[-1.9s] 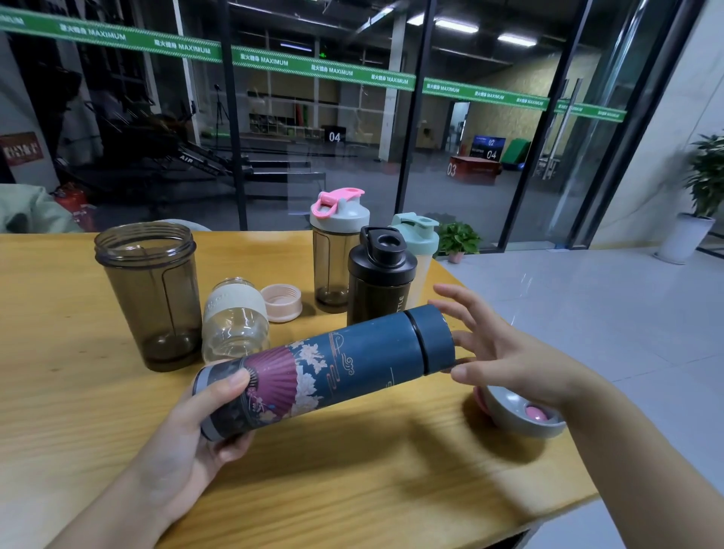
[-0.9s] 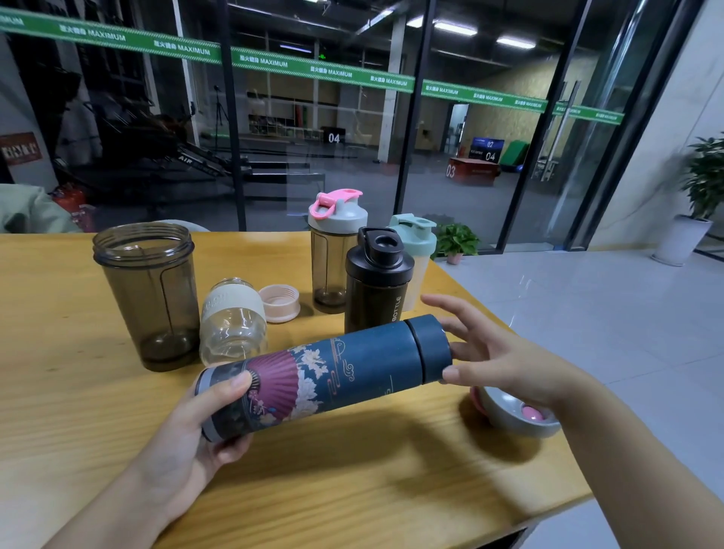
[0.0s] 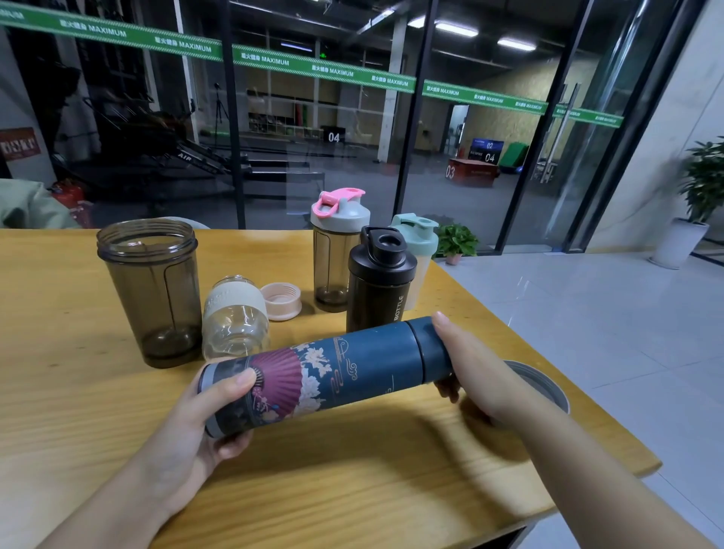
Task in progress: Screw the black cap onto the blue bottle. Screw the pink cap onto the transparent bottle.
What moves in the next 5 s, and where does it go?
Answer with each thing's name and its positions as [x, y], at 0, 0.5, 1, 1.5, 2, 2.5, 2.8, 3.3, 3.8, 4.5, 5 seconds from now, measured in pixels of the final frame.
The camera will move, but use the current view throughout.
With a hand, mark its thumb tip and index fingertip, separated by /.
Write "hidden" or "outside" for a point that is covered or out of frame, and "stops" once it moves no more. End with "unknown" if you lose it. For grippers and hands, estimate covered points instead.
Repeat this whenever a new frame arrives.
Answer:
blue patterned thermos bottle: [317, 375] [317, 375] [316, 361] [321, 298] [281, 214] [255, 224] [253, 235] [256, 240] [252, 238] stops
dark thermos cap: [431, 349] [431, 341] [439, 320] [454, 219] [324, 150] [257, 157] [249, 168] stops
transparent bottle with pale sleeve: [236, 317] [236, 317] [236, 317] [236, 317] [236, 317] [224, 306] [216, 300] [213, 294] [213, 291] [200, 293] [194, 298]
left hand: [261, 406]/[266, 365] [258, 391]/[266, 368] [247, 405]/[249, 352] [207, 352]/[222, 304] [277, 381]/[267, 325] [259, 380]/[247, 334] [256, 374]/[244, 326] [254, 369]/[242, 323] [254, 372]/[240, 322] [254, 369]/[238, 323] [249, 357]/[238, 314]
right hand: [428, 308]/[411, 345] [423, 332]/[405, 320] [426, 296]/[413, 296] [426, 228]/[421, 212] [283, 178]/[329, 122] [228, 178]/[267, 141] [223, 186]/[260, 157] [227, 184]/[272, 167] [224, 171]/[271, 167] [223, 174]/[267, 169] [281, 288]/[287, 260]

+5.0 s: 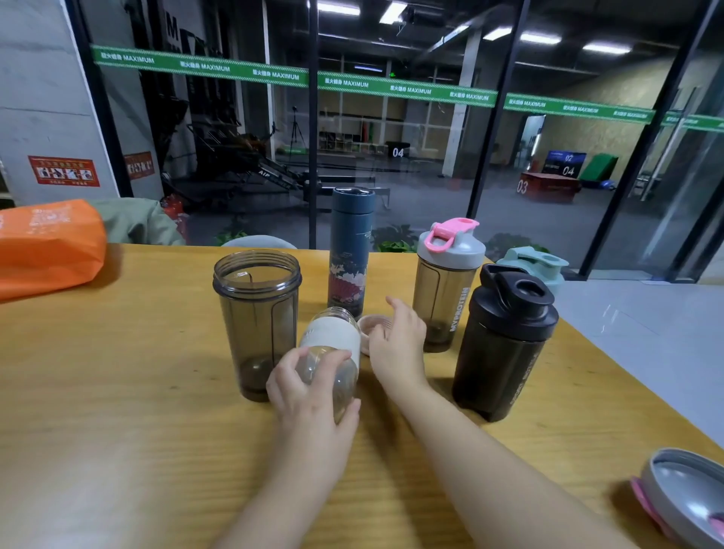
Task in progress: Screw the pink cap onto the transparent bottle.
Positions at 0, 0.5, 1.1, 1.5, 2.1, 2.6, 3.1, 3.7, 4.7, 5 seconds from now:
transparent bottle with pale sleeve: [329, 351] [329, 361] [423, 509] [422, 480] [468, 496] [480, 506] [451, 498] [490, 524] [474, 529] [474, 529]
pale pink cap: [371, 332] [378, 332] [400, 398] [448, 424] [492, 424] [479, 431] [472, 430] [479, 439] stops
left hand: [355, 402]/[351, 357] [349, 398]/[348, 361] [320, 384]/[318, 337] [295, 372]/[333, 359] [333, 389]/[344, 374] [355, 396]/[354, 375] [341, 389]/[347, 376] [357, 407]/[356, 378] [351, 395]/[361, 383] [350, 395]/[361, 384]
right hand: [384, 323]/[389, 293] [361, 336]/[405, 309] [372, 415]/[413, 368] [442, 436]/[442, 395] [475, 473]/[482, 392] [487, 483]/[475, 387] [473, 485]/[471, 393] [486, 429]/[468, 400] [485, 444]/[466, 403] [486, 493]/[477, 392]

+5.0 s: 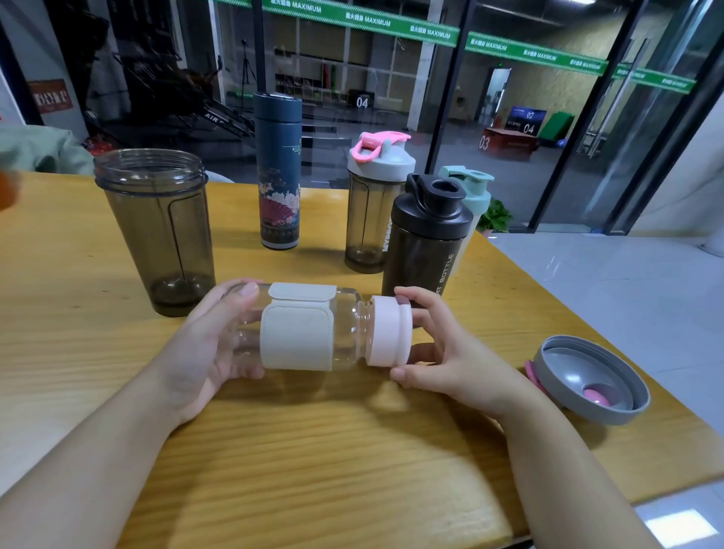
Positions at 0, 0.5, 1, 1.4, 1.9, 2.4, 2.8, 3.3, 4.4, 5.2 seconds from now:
left hand: [256, 290]/[275, 287] [267, 296]/[279, 287] [261, 306]/[282, 289] [265, 310]/[283, 289] [264, 310]/[283, 291] [264, 306]/[284, 289] [265, 309]/[283, 289] stops
right hand: [390, 376]/[390, 290] [386, 331]/[383, 322] [384, 355]/[382, 305] [396, 324]/[385, 327] [384, 348]/[380, 313] [389, 340]/[382, 301] [379, 358]/[378, 312] [388, 323]/[381, 333] [373, 374]/[384, 290] [391, 324]/[381, 344]

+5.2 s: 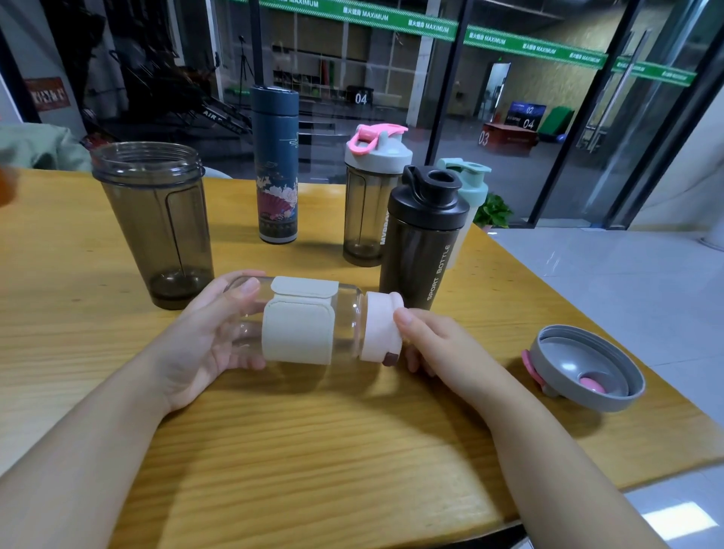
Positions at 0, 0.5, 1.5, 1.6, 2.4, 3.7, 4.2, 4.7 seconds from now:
transparent bottle with pale sleeve: [299, 320] [300, 322] [300, 320] [299, 319] [300, 324] [417, 345] [492, 273] [481, 276]
pale pink cap: [381, 327] [382, 330] [381, 327] [381, 325] [383, 332] [499, 255] [544, 198] [512, 214]
left hand: [261, 302]/[282, 281] [263, 304]/[282, 281] [265, 300]/[283, 280] [263, 300]/[282, 280] [265, 293]/[282, 280] [282, 298]/[315, 276] [301, 325]/[302, 290] [299, 331]/[274, 284]
right hand: [390, 314]/[380, 335] [382, 333]/[378, 328] [393, 309]/[392, 347] [383, 316]/[375, 309] [379, 339]/[373, 315] [485, 274]/[502, 230] [512, 196]/[578, 178] [481, 211]/[541, 194]

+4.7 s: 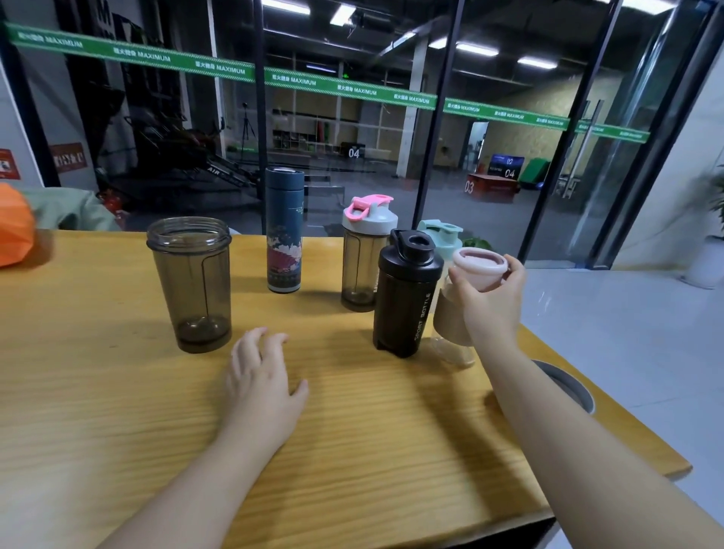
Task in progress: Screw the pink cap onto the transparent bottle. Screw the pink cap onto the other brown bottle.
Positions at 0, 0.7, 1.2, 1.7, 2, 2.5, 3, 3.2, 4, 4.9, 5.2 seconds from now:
brown translucent shaker bottle: [195, 284] [195, 284] [195, 284] [195, 284] [195, 284] [195, 284] [195, 282] [206, 283] [270, 296] [285, 295] [285, 312]
grey shaker lid with pink flip cap: [562, 388] [562, 388] [562, 388] [522, 387] [493, 386] [328, 360] [335, 332] [348, 323] [317, 211] [316, 213] [291, 219]
left hand: [306, 369]/[284, 329] [308, 366]/[274, 314] [312, 371]/[282, 321] [310, 369]/[281, 321] [305, 367]/[273, 318] [272, 340]/[191, 296] [236, 311]/[152, 284] [238, 314]/[166, 286] [291, 342]/[252, 295] [282, 343]/[282, 280] [295, 319]/[248, 242]
right hand: [453, 266]/[501, 251] [455, 295]/[497, 271] [474, 372]/[497, 337] [487, 388]/[505, 350] [463, 388]/[470, 347] [299, 382]/[316, 312] [351, 309]/[330, 301] [344, 306]/[343, 309] [300, 225]/[347, 205] [303, 220]/[315, 216] [279, 242]/[287, 212]

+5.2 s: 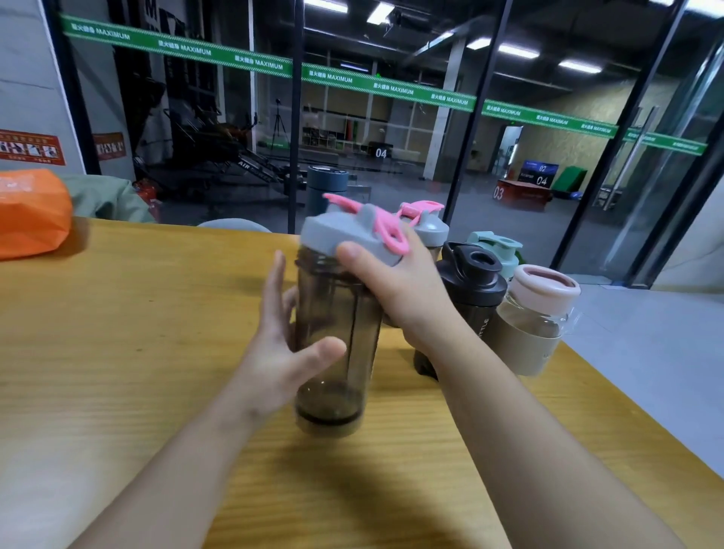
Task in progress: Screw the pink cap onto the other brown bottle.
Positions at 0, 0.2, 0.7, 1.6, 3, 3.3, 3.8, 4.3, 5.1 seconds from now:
brown translucent shaker bottle: [336, 340] [319, 366] [314, 346] [344, 352] [346, 350] [351, 357] [343, 355] [334, 353] [331, 345]
grey shaker lid with pink flip cap: [354, 232] [280, 252] [253, 260] [286, 295] [289, 297] [293, 297] [284, 301] [273, 300] [260, 304]
left hand: [350, 353]/[292, 250] [259, 287]/[240, 212] [223, 264]/[263, 264] [304, 314]/[307, 297] [304, 309]/[307, 299] [303, 310]/[310, 296] [292, 314]/[307, 302] [278, 315]/[294, 303] [271, 310]/[277, 296]
right hand: [332, 256]/[342, 221] [251, 297]/[307, 237] [292, 371]/[326, 277] [340, 398]/[352, 314] [338, 397]/[356, 303] [346, 395]/[364, 324] [360, 343]/[371, 341] [357, 392]/[379, 347] [362, 397]/[378, 334]

